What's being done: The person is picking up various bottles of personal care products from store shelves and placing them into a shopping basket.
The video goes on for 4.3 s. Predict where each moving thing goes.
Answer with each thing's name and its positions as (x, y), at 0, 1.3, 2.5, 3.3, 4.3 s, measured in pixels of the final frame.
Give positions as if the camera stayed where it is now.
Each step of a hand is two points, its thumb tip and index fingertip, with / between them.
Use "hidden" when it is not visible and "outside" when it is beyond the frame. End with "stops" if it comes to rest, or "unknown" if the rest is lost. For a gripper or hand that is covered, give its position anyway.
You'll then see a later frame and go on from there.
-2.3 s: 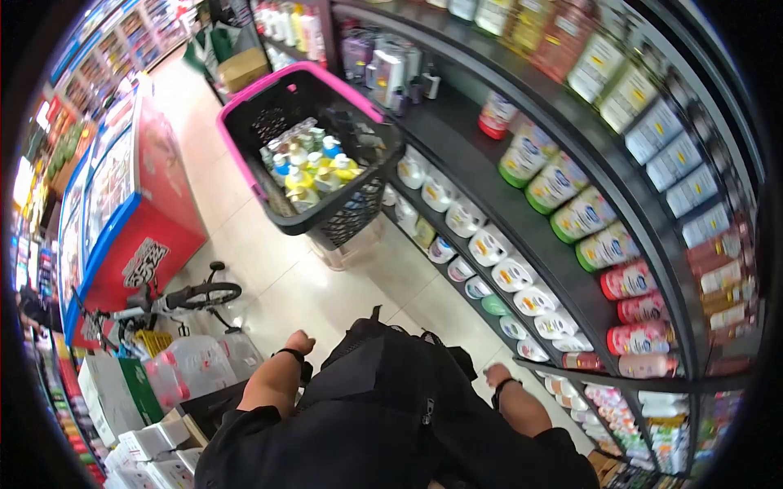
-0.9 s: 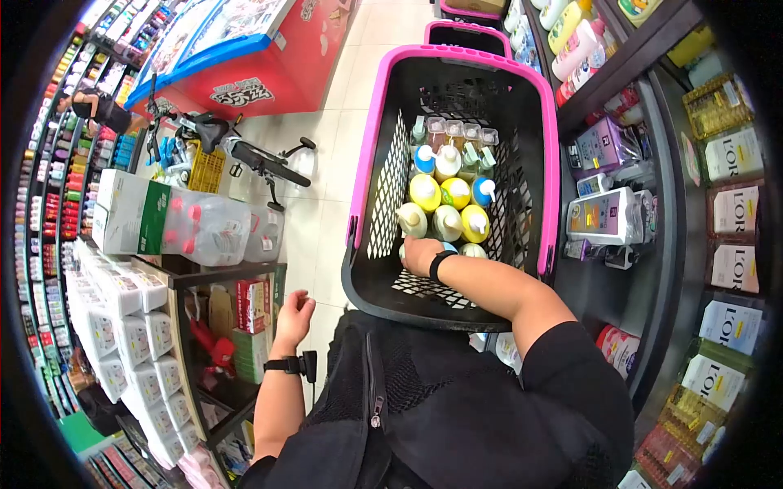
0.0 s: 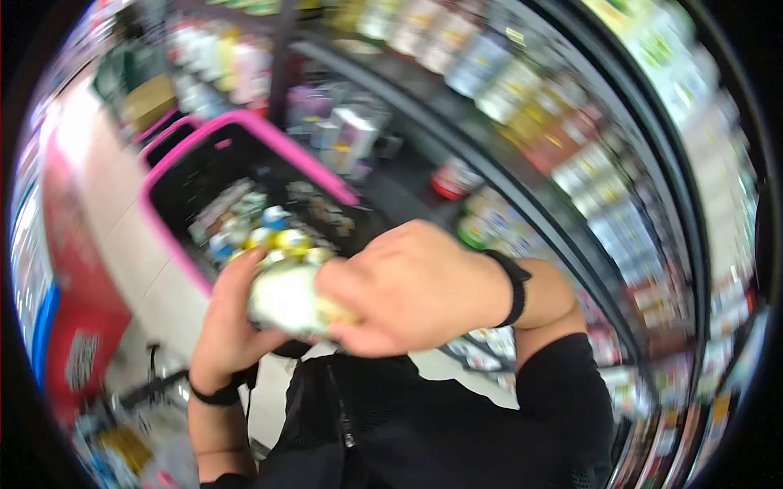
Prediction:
white and green floral pump bottle: (291, 300) (577, 370) (579, 327) stops
left hand: (293, 333)/(261, 256) (553, 379)/(562, 352) (560, 336)/(563, 320) (538, 348)/(537, 334) (292, 451)/(290, 460)
right hand: (342, 324)/(351, 285) (555, 376)/(558, 360) (544, 359)/(547, 353) (466, 441)/(467, 447) (403, 287)/(400, 282)

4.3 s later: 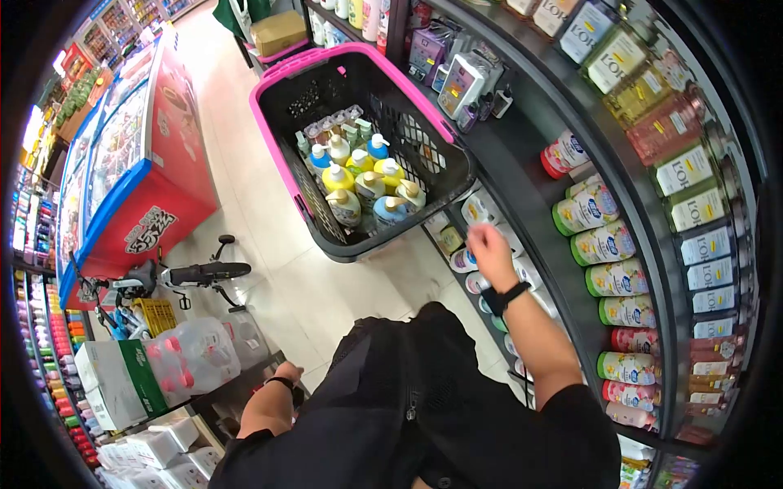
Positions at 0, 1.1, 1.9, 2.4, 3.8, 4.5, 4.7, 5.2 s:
white and green floral pump bottle: (345, 207) (336, 197) (368, 168) (517, 346) (628, 340) (621, 341) (616, 339) (614, 341)
left hand: (299, 368)/(293, 375) (319, 349)/(313, 352) (331, 225)/(356, 158) (456, 350)/(482, 311) (601, 340)/(614, 320) (596, 344)/(609, 322) (593, 344)/(605, 320) (590, 343)/(600, 323)
right hand: (469, 235)/(468, 230) (334, 203)/(336, 197) (410, 147)/(436, 146) (559, 311)/(545, 298) (615, 343)/(628, 335) (604, 355)/(614, 347) (540, 394)/(542, 391) (460, 444)/(460, 447)

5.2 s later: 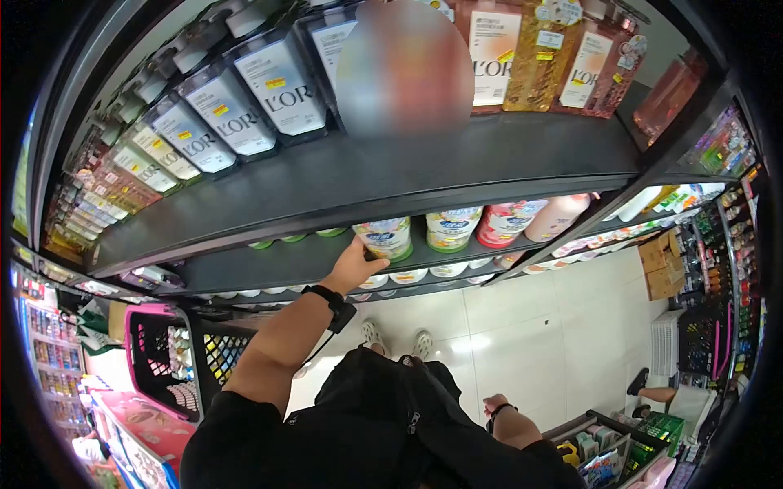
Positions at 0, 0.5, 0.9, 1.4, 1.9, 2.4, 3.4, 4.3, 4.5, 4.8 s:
white and green floral pump bottle: hidden hidden (212, 361) (212, 361) (207, 363) (149, 379) (201, 375) (300, 254) (303, 248) (312, 252)
left hand: (385, 263)/(376, 236) (292, 380)/(285, 374) (308, 478)/(310, 481) (283, 446)/(285, 447) (251, 466)/(253, 467) (173, 427)/(163, 425) (228, 399)/(218, 358) (323, 278)/(314, 243) (326, 268)/(315, 234) (330, 275)/(319, 242)
right hand: (482, 402)/(485, 405) (441, 333)/(440, 325) (310, 333)/(316, 331) (178, 370)/(177, 366) (205, 361)/(205, 358) (152, 375)/(148, 368) (229, 392)/(216, 344) (314, 273)/(322, 231) (314, 262)/(323, 222) (333, 273)/(340, 240)

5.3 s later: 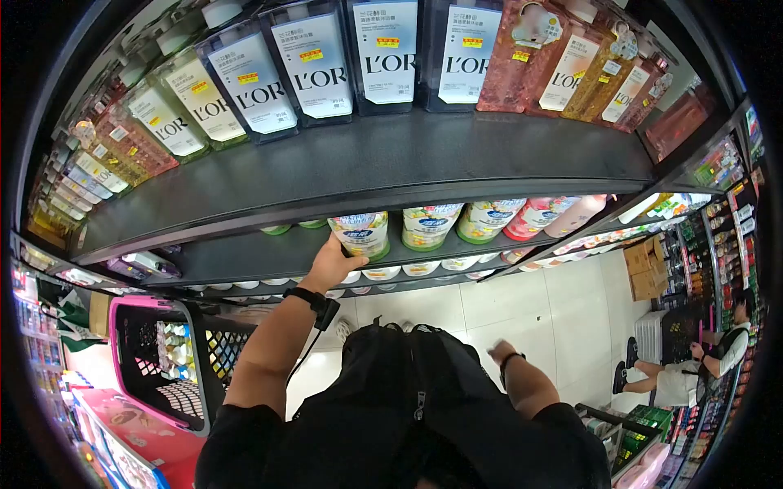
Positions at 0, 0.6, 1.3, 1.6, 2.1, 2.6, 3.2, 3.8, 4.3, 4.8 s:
light blue pump bottle: (224, 357) (224, 357) (224, 357) (224, 357) (223, 366) (176, 380) (131, 418) (244, 339) (278, 272) (286, 239)
left hand: (365, 260)/(352, 232) (325, 324)/(310, 302) (188, 424)/(174, 417) (192, 423)/(180, 416) (191, 422)/(179, 414) (186, 422)/(170, 413) (155, 440)/(139, 391) (254, 376)/(236, 328) (298, 299)/(285, 263) (297, 260)/(285, 226)
right hand: (484, 351)/(494, 348) (441, 344)/(445, 343) (162, 320)/(160, 313) (196, 377)/(193, 370) (218, 362)/(216, 359) (168, 381)/(165, 372) (105, 427)/(99, 405) (246, 370)/(250, 322) (288, 297)/(297, 252) (290, 257)/(303, 219)

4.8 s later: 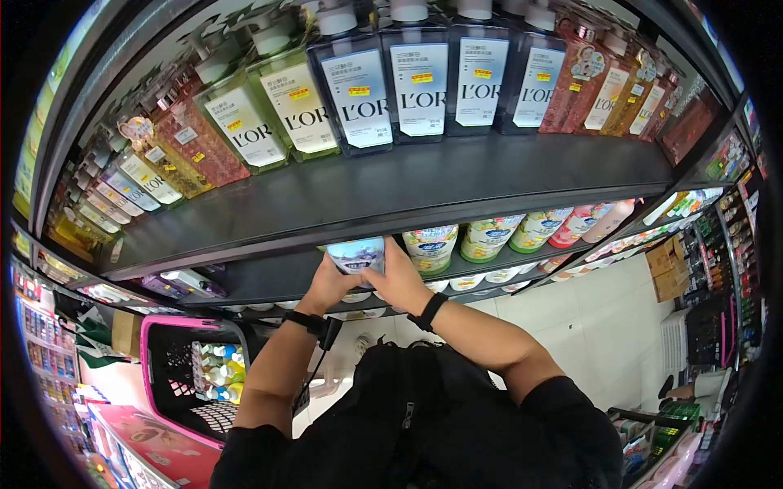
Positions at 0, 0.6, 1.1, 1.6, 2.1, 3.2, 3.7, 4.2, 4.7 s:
white and green floral pump bottle: (252, 367) (252, 367) (252, 367) (252, 367) (257, 373) (155, 433) (239, 381) (302, 297) (281, 270)
left hand: (368, 275)/(352, 242) (375, 270)/(360, 244) (343, 317)/(326, 288) (223, 418)/(204, 405) (233, 442)/(219, 437) (200, 442)/(166, 416) (260, 412)/(230, 366) (329, 323)/(306, 287) (302, 286)/(282, 257)
right hand: (366, 271)/(377, 233) (510, 372)/(516, 381) (469, 350)/(472, 347) (255, 349)/(250, 339) (252, 362)/(250, 351) (154, 432)/(144, 422) (253, 414)/(215, 350) (317, 318)/(312, 270) (287, 280)/(288, 252)

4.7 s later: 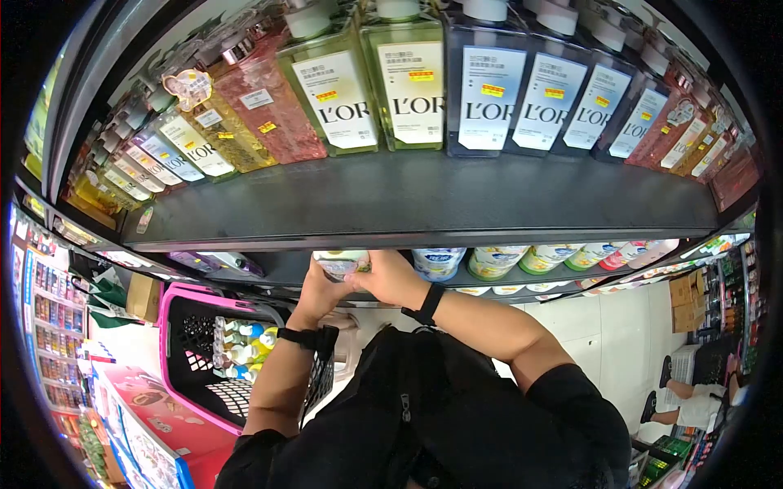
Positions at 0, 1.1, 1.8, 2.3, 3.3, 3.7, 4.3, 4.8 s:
white and green floral pump bottle: (343, 263) (380, 259) stops
left hand: (361, 281)/(340, 247) (388, 275)/(366, 254) (360, 338)/(334, 308) (267, 423)/(251, 408) (252, 434)/(245, 425) (249, 435)/(246, 428) (254, 434)/(250, 431) (249, 434)/(243, 431)
right hand: (349, 276)/(353, 244) (515, 367)/(525, 373) (493, 342)/(497, 345) (446, 345)/(445, 339) (368, 359)/(367, 333) (361, 333)/(371, 303) (272, 336)/(265, 320) (263, 346)/(258, 332)

